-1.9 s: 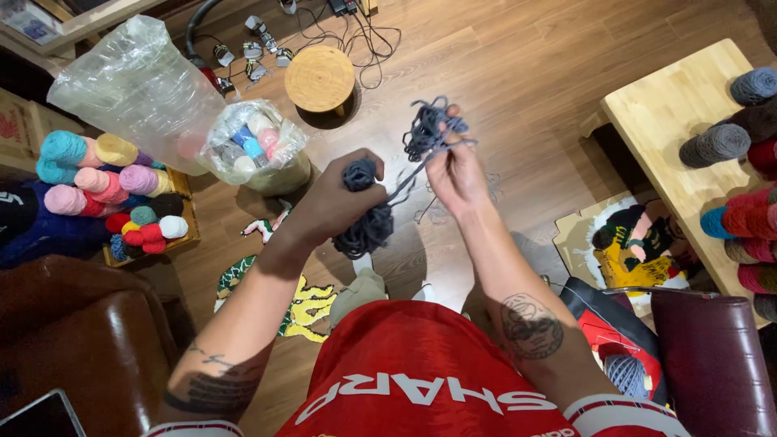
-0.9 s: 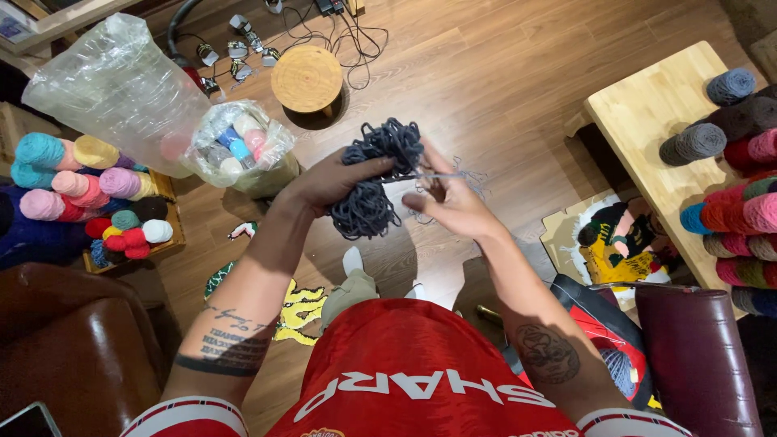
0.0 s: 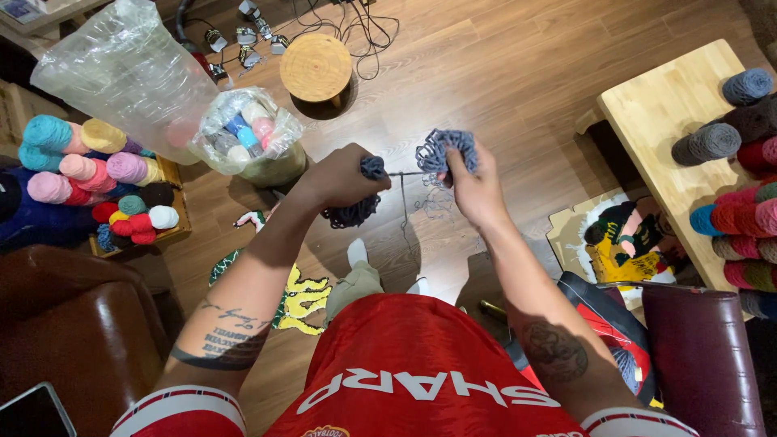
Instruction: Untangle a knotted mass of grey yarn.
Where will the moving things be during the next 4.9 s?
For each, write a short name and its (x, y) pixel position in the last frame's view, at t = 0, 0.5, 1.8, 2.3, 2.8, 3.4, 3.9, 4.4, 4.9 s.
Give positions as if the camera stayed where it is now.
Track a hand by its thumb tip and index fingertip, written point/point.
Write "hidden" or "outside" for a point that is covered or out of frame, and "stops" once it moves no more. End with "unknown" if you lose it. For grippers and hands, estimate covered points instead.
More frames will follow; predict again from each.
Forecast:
large dark grey yarn bundle: (357, 197) (392, 219) (356, 207) (352, 216) (347, 207) (377, 194) (377, 231) (375, 219) (364, 207)
small tangled grey yarn clump: (446, 153) (413, 177) (404, 167) (403, 187) (448, 169) (411, 224) (429, 162) (409, 164) (413, 163)
left hand: (387, 188)/(380, 190) (436, 214)/(437, 204) (395, 172)/(402, 171) (398, 193)/(394, 203) (396, 202)/(385, 179) (415, 176)/(417, 167) (406, 172)/(406, 171) (404, 189)/(407, 188) (406, 182)/(406, 182)
right hand: (450, 150)/(439, 152) (399, 172)/(389, 176) (432, 192)/(438, 145) (433, 185)/(389, 159) (444, 158)/(442, 159) (409, 213)/(406, 218) (437, 148)/(435, 146) (412, 162)/(409, 124) (449, 163)/(421, 130)

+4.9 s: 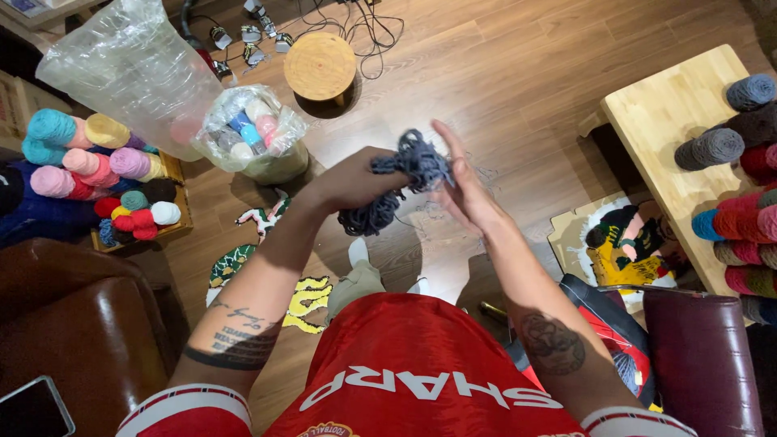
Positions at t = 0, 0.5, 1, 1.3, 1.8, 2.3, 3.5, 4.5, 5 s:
large dark grey yarn bundle: (370, 204) (346, 200) (349, 190) (359, 187) (377, 194) (386, 197) (396, 202) (406, 195) (387, 183)
small tangled grey yarn clump: (420, 160) (468, 177) (475, 204) (498, 208) (475, 184) (465, 187) (543, 170) (506, 183) (507, 184)
left hand: (412, 180)/(412, 180) (381, 194)/(373, 193) (384, 162)/(370, 181) (394, 156)/(389, 177) (416, 162)/(418, 174) (419, 177)/(415, 177) (428, 185)/(426, 179) (440, 169)/(422, 178) (410, 152)/(392, 166)
right hand: (457, 161)/(429, 128) (466, 160)/(453, 160) (465, 180)/(466, 193) (489, 178)/(502, 196) (447, 199)/(447, 172) (433, 182)/(425, 175) (509, 145)/(499, 150) (458, 179)/(465, 156) (461, 179)/(462, 178)

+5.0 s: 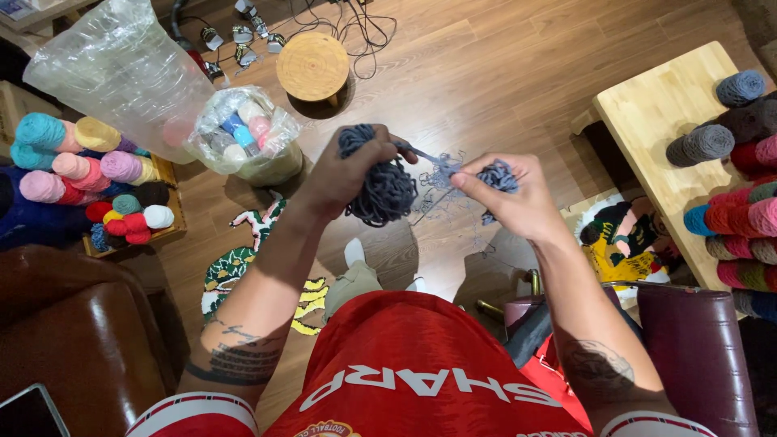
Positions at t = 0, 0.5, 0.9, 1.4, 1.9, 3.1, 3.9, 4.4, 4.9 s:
large dark grey yarn bundle: (379, 182) (365, 169) (394, 195) (413, 193) (419, 179) (425, 188) (424, 193) (422, 194) (427, 189)
small tangled grey yarn clump: (498, 181) (524, 188) (526, 189) (529, 182) (518, 186) (517, 180) (505, 199) (505, 194) (508, 188)
left hand: (400, 151)/(383, 165) (384, 130)/(370, 151) (431, 188)/(438, 127) (452, 185)/(456, 169) (453, 169)/(450, 160) (459, 179)/(458, 173) (455, 174)/(451, 177) (458, 187)/(452, 189) (461, 191)/(456, 180)
right hand: (452, 177)/(453, 176) (477, 183)/(477, 183) (481, 180)/(477, 174) (484, 174)/(482, 170) (462, 178)/(472, 158) (473, 178)/(474, 177) (465, 184)/(464, 175) (461, 189)/(466, 183) (464, 195)/(469, 187)

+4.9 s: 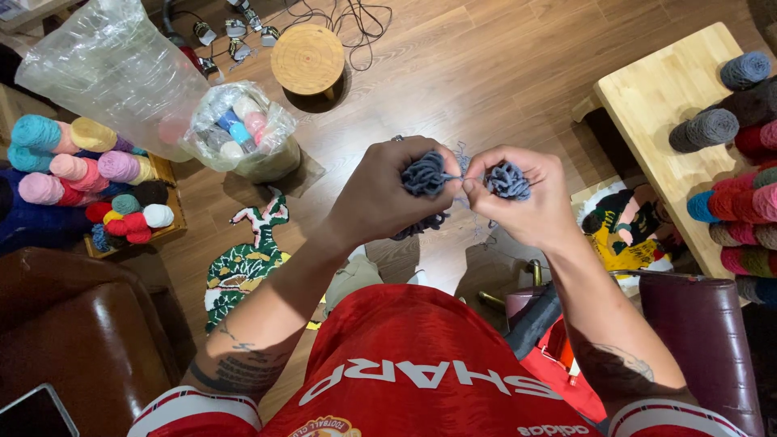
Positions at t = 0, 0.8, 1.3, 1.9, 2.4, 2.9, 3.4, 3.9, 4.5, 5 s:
large dark grey yarn bundle: (422, 185) (430, 182) (422, 188) (420, 185) (417, 190) (418, 188) (417, 190) (416, 191) (411, 188) (396, 183)
small tangled grey yarn clump: (506, 181) (501, 194) (502, 186) (495, 188) (501, 181) (491, 189) (501, 177) (504, 177) (506, 176) (530, 167)
left hand: (457, 186)/(452, 175) (459, 196)/(450, 172) (455, 180)/(450, 176) (450, 184)/(442, 175) (451, 177)/(444, 179) (454, 182)/(443, 177) (450, 175)/(445, 174) (453, 176)/(445, 177) (446, 170)/(438, 169) (431, 166)/(431, 161)
right hand: (462, 189)/(467, 181) (461, 191)/(462, 182) (459, 186)/(468, 176) (458, 178)/(457, 171) (460, 184)/(464, 177) (454, 185)/(457, 172) (460, 182)/(465, 174) (466, 176)/(468, 170) (474, 163)/(473, 162) (484, 153)/(489, 145)

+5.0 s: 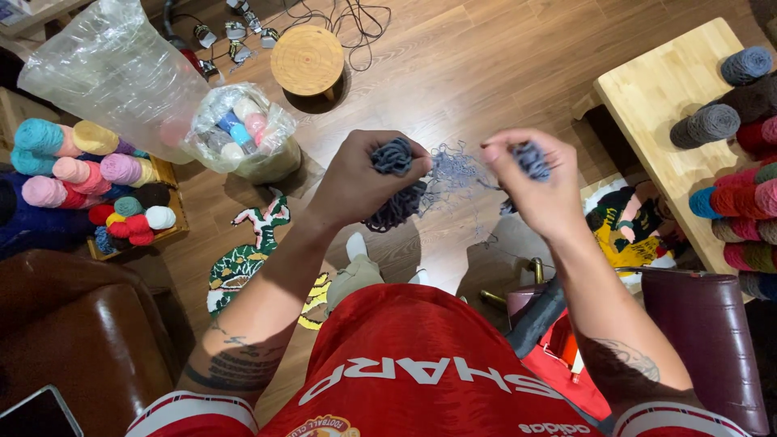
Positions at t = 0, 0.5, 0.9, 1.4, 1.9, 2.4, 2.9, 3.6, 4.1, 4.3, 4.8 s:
large dark grey yarn bundle: (393, 182) (376, 175) (378, 177) (357, 172) (364, 171) (404, 170) (351, 213) (361, 187) (368, 191) (365, 182) (395, 184)
small tangled grey yarn clump: (527, 165) (590, 159) (582, 176) (557, 172) (562, 162) (420, 227) (424, 128) (403, 118) (438, 149) (465, 147) (416, 208)
left hand: (428, 165)/(428, 160) (406, 150)/(405, 156) (401, 136)/(397, 141) (381, 129)/(379, 130) (392, 170)/(393, 159) (457, 140)/(459, 152) (407, 162)/(406, 172) (399, 142)/(391, 158) (433, 174)/(419, 175) (395, 175)/(392, 172) (426, 154)/(421, 161)
right hand: (481, 151)/(486, 143) (570, 127)/(585, 161) (611, 116)/(605, 143) (516, 174)/(540, 181) (534, 153)/(544, 154) (416, 220)/(413, 224) (423, 125)/(423, 103) (417, 218)/(400, 219) (425, 147)/(417, 140) (457, 136)/(453, 125) (415, 195)/(420, 197)

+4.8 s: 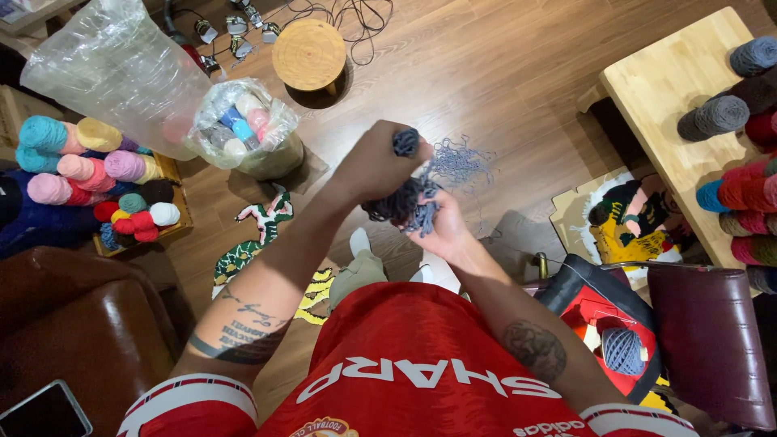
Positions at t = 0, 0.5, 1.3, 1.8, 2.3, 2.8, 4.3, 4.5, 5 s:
large dark grey yarn bundle: (395, 182) (377, 216) (359, 183) (363, 190) (356, 181) (366, 180) (388, 203) (383, 200) (366, 187)
small tangled grey yarn clump: (416, 206) (436, 140) (401, 119) (441, 152) (481, 160) (454, 177) (422, 163) (421, 144) (417, 137)
left hand: (426, 152)/(422, 159) (410, 156)/(411, 172) (398, 142)/(401, 138) (418, 165)/(414, 154) (380, 161)/(378, 169) (387, 146)/(376, 167) (438, 156)/(425, 170) (417, 157)/(407, 170) (403, 159)/(403, 155)
right hand: (415, 193)/(420, 195) (437, 129)/(439, 119) (441, 182)/(425, 188) (436, 166)/(414, 139) (501, 122)/(484, 141) (431, 167)/(437, 194) (424, 131)/(406, 148) (474, 121)/(412, 104) (457, 135)/(450, 102)

